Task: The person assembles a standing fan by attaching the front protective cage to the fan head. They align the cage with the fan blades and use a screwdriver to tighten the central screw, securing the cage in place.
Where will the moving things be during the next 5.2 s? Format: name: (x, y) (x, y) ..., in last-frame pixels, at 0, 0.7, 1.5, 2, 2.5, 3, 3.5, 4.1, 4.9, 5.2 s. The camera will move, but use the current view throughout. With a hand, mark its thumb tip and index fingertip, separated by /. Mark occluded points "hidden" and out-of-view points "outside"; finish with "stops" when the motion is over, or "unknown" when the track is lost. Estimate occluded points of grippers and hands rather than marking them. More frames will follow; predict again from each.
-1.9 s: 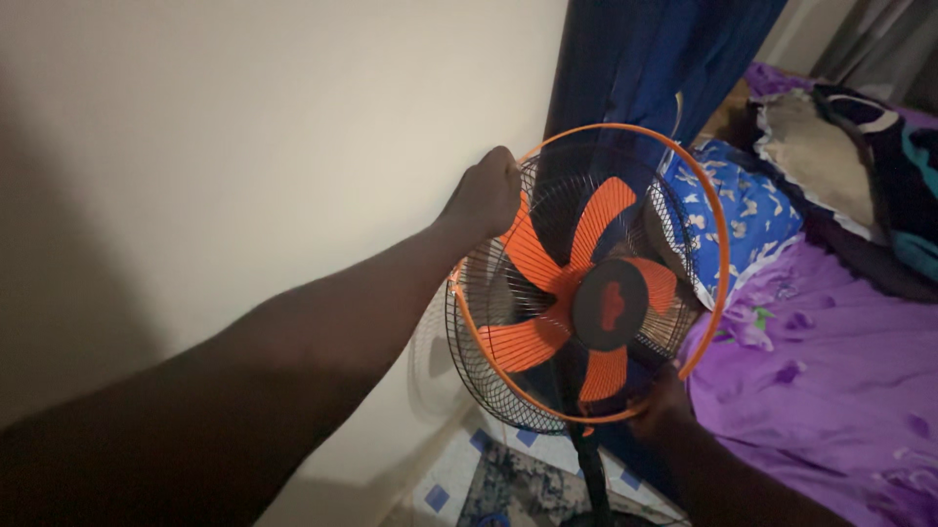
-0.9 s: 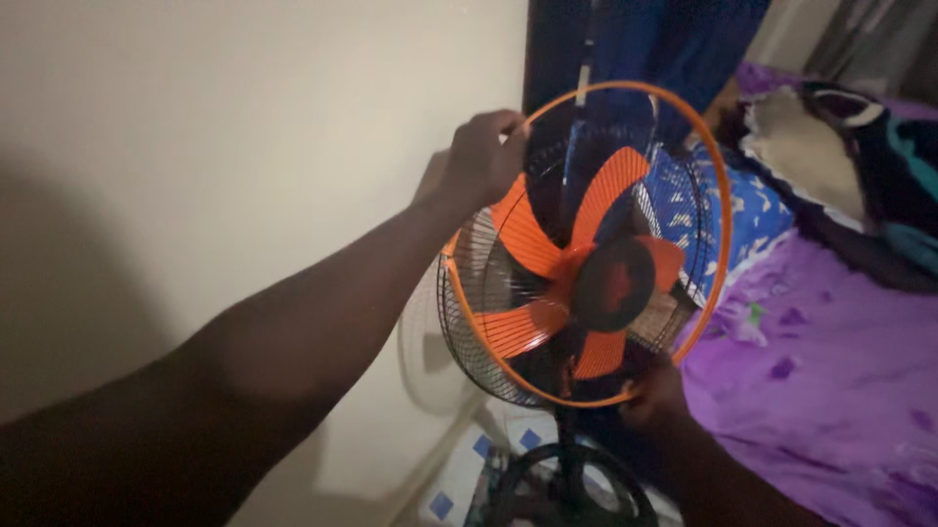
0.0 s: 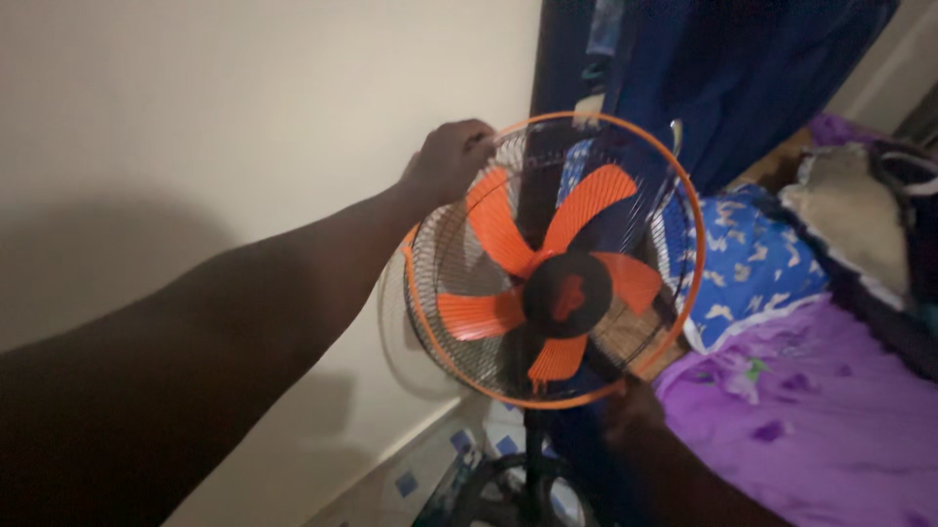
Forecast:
black wire front fan grille: (563, 284) (564, 286) (568, 287) (576, 277) (577, 273) (575, 267) (576, 266) stops
clear-handled screwdriver: hidden (663, 222) (613, 183) (616, 174) (618, 164) (608, 158) (624, 157) (719, 235) (699, 288) (702, 271)
left hand: (498, 141)/(496, 144) (497, 142)/(493, 147) (492, 150)/(494, 156) (468, 163)/(470, 168) (460, 173)/(458, 180) (454, 185)/(454, 186) (506, 241)/(453, 167) stops
right hand: (628, 377)/(613, 375) (621, 223)/(656, 201) (562, 218)/(606, 136) (571, 211)/(610, 134) (578, 207)/(614, 130) (568, 203)/(601, 118) (579, 188)/(610, 130) (696, 230)/(691, 239) (686, 321)/(687, 323) (686, 276)/(672, 281)

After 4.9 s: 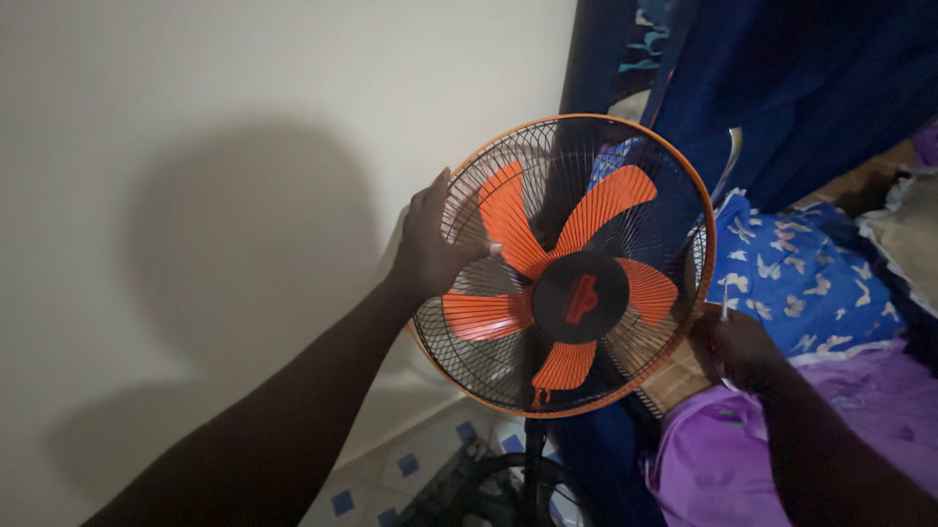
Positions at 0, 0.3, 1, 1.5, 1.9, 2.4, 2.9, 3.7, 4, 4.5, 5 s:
black wire front fan grille: (573, 285) (576, 282) (574, 286) (571, 288) (572, 284) (572, 283) (568, 284) (564, 289) (560, 292) (557, 299) (589, 294)
clear-handled screwdriver: (724, 312) (728, 297) (746, 289) (742, 285) (698, 367) (666, 377) (620, 426) (573, 449) (567, 456) (559, 461) (599, 465)
left hand: (498, 249)/(441, 169) (497, 250)/(439, 171) (494, 256)/(440, 176) (493, 255)/(440, 175) (492, 252)/(439, 174) (496, 254)/(438, 175) (494, 255)/(435, 176) (492, 259)/(431, 177) (489, 261)/(431, 180) (485, 267)/(433, 186) (489, 276)/(460, 195)
right hand: (704, 346)/(705, 348) (708, 300)/(692, 303) (707, 319)/(697, 289) (704, 314)/(695, 288) (674, 356)/(660, 359) (633, 403)/(632, 384) (601, 402)/(598, 378) (571, 435)/(570, 421) (562, 413)/(558, 407) (555, 443)/(558, 423) (591, 456)/(593, 442)

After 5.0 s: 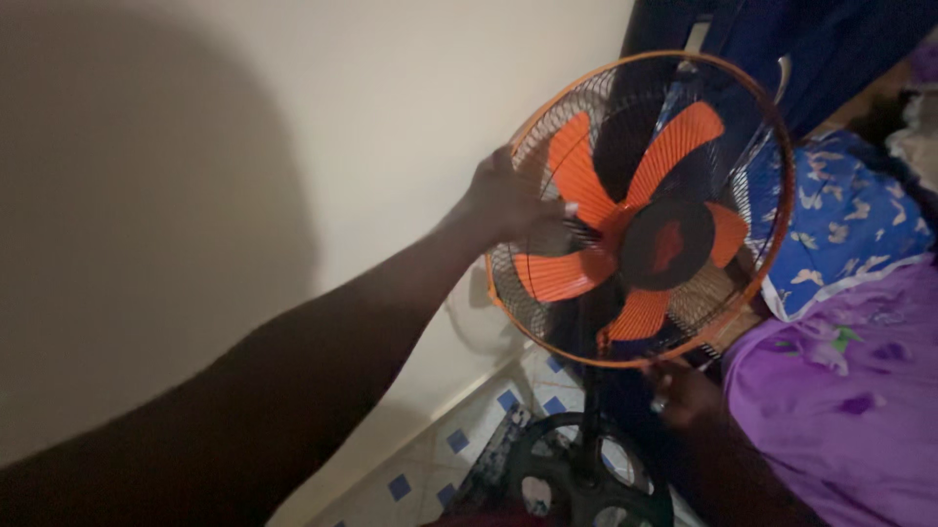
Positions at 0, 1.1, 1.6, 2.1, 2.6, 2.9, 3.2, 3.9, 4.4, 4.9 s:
orange plastic rim ring: (639, 209) (656, 240) (649, 210) (652, 206) (651, 292) (662, 313) (689, 350) (673, 320) (667, 359) (659, 350)
black wire front fan grille: (657, 231) (658, 281) (636, 305) (630, 301) (632, 330) (657, 367) (693, 391) (776, 431) (737, 425) (707, 439)
clear-handled screwdriver: (660, 400) (538, 135) (635, 164) (613, 160) (655, 189) (672, 237) (730, 258) (809, 259) (791, 280) (762, 287)
left hand: (574, 215)/(536, 136) (593, 209)/(526, 172) (592, 229)/(517, 166) (595, 237)/(514, 168) (558, 202)/(551, 168) (607, 202)/(591, 188) (657, 230)/(671, 221) (673, 259)/(670, 279) (675, 283)/(669, 263) (661, 288)/(660, 263)
right hand: (652, 392)/(651, 380) (545, 153)/(545, 131) (629, 184)/(628, 167) (602, 178)/(615, 183) (630, 208)/(653, 214) (653, 251)/(681, 250) (701, 272)/(733, 253) (789, 296)/(790, 287) (809, 295)/(811, 299) (785, 308)/(792, 294)

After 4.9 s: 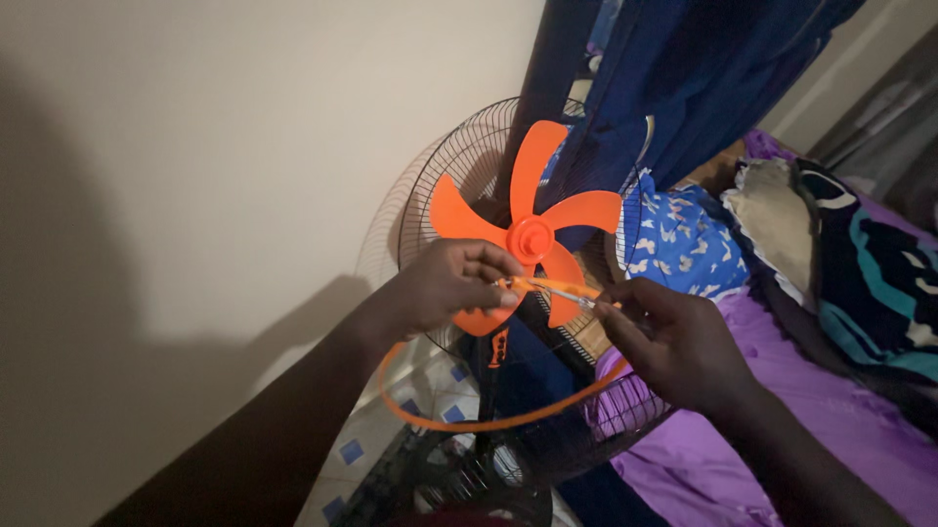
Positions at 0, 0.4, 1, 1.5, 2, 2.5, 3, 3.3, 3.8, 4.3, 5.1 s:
orange plastic rim ring: (510, 353) (509, 341) (516, 340) (516, 336) (521, 339) (524, 343) (512, 349) (518, 337) (514, 337) (535, 336) (531, 343)
black wire front fan grille: (545, 427) (544, 420) (550, 420) (552, 415) (557, 411) (573, 405) (575, 405) (568, 411) (574, 407) (583, 409) (587, 412)
clear-handled screwdriver: (586, 300) (580, 294) (577, 291) (575, 288) (580, 286) (583, 281) (588, 280) (587, 284) (592, 283) (600, 275) (608, 275)
left hand: (510, 299)/(513, 279) (503, 291)/(503, 275) (506, 295)/(506, 279) (507, 298)/(505, 281) (506, 298)/(506, 280) (508, 292)/(508, 275) (512, 304)/(511, 287) (512, 290)/(513, 272) (514, 294)/(512, 275) (490, 278)/(524, 262) (496, 281)/(527, 266)
right hand: (599, 316)/(607, 306) (600, 311)/(595, 293) (601, 307)/(593, 294) (602, 302)/(594, 293) (606, 284)/(590, 283) (601, 291)/(595, 285) (610, 295)/(602, 276) (613, 286)/(606, 287) (615, 292)/(616, 276) (633, 283)/(632, 275) (638, 284)/(625, 275)

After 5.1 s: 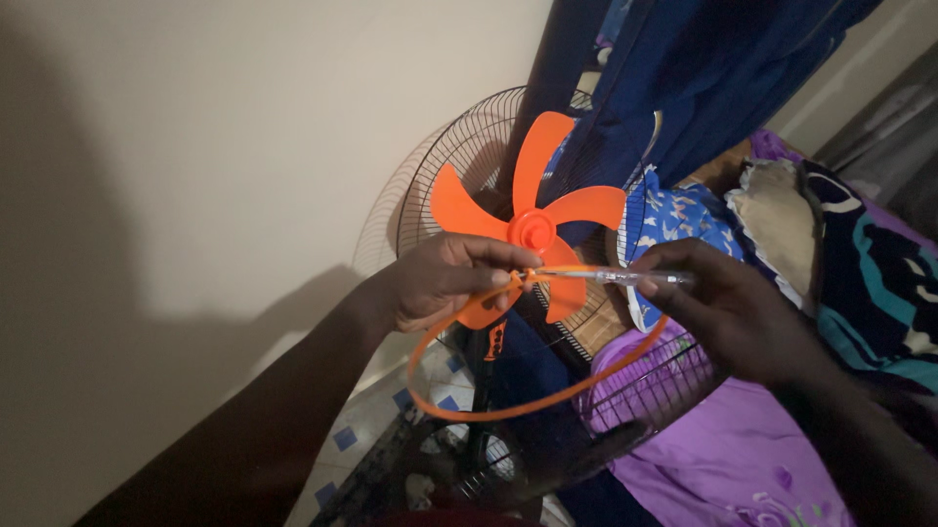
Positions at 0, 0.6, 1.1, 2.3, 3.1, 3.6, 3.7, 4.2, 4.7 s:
orange plastic rim ring: (536, 341) (547, 342) (549, 342) (528, 346) (501, 345) (432, 424) (443, 436) (523, 360) (579, 348)
black wire front fan grille: (589, 413) (588, 410) (588, 402) (592, 397) (597, 399) (693, 350) (692, 347) (697, 335) (765, 392)
clear-handled screwdriver: (617, 277) (617, 267) (620, 263) (622, 266) (615, 275) (783, 186) (782, 164) (812, 188) (873, 280)
left hand: (505, 277)/(536, 264) (506, 265)/(510, 255) (509, 265)/(510, 263) (509, 272)/(507, 271) (525, 303)/(534, 279) (485, 371)/(478, 392) (494, 366)/(490, 395) (494, 286)/(503, 305) (534, 241)/(543, 246)
right hand: (648, 287)/(635, 278) (652, 276)/(645, 274) (659, 269)/(657, 263) (663, 277)/(662, 278) (661, 267)/(650, 265) (822, 171)/(825, 198) (831, 145)/(837, 176) (860, 168)/(863, 196) (882, 266)/(881, 286)

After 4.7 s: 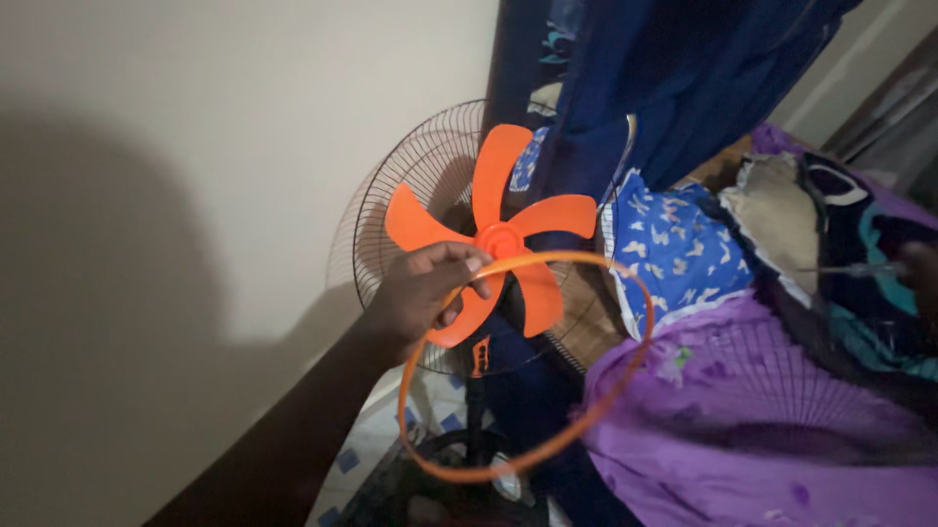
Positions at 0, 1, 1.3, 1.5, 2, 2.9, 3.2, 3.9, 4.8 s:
orange plastic rim ring: (526, 366) (603, 336) (605, 326) (628, 239) (527, 194) (481, 249) (481, 245) stops
black wire front fan grille: (762, 395) (751, 427) (701, 397) stops
clear-handled screwdriver: (862, 269) (718, 422) (721, 393) (705, 395) (613, 320) (613, 307) (613, 301) (604, 292) (597, 316)
left hand: (472, 263)/(486, 266) (544, 231)/(574, 260) (535, 215)/(553, 234) (481, 180)/(497, 178) (349, 208)/(365, 188) (337, 268)/(327, 257) (346, 278)/(333, 260) (357, 283)/(338, 270) (360, 318)/(349, 311)
right hand: (869, 254)/(872, 274) (706, 420)/(704, 418) (735, 375)/(734, 404) (676, 405)/(689, 388) (603, 317)/(596, 310) (590, 300)/(590, 313) (593, 315)/(587, 302) (581, 303)/(580, 295) (588, 343)/(571, 329)

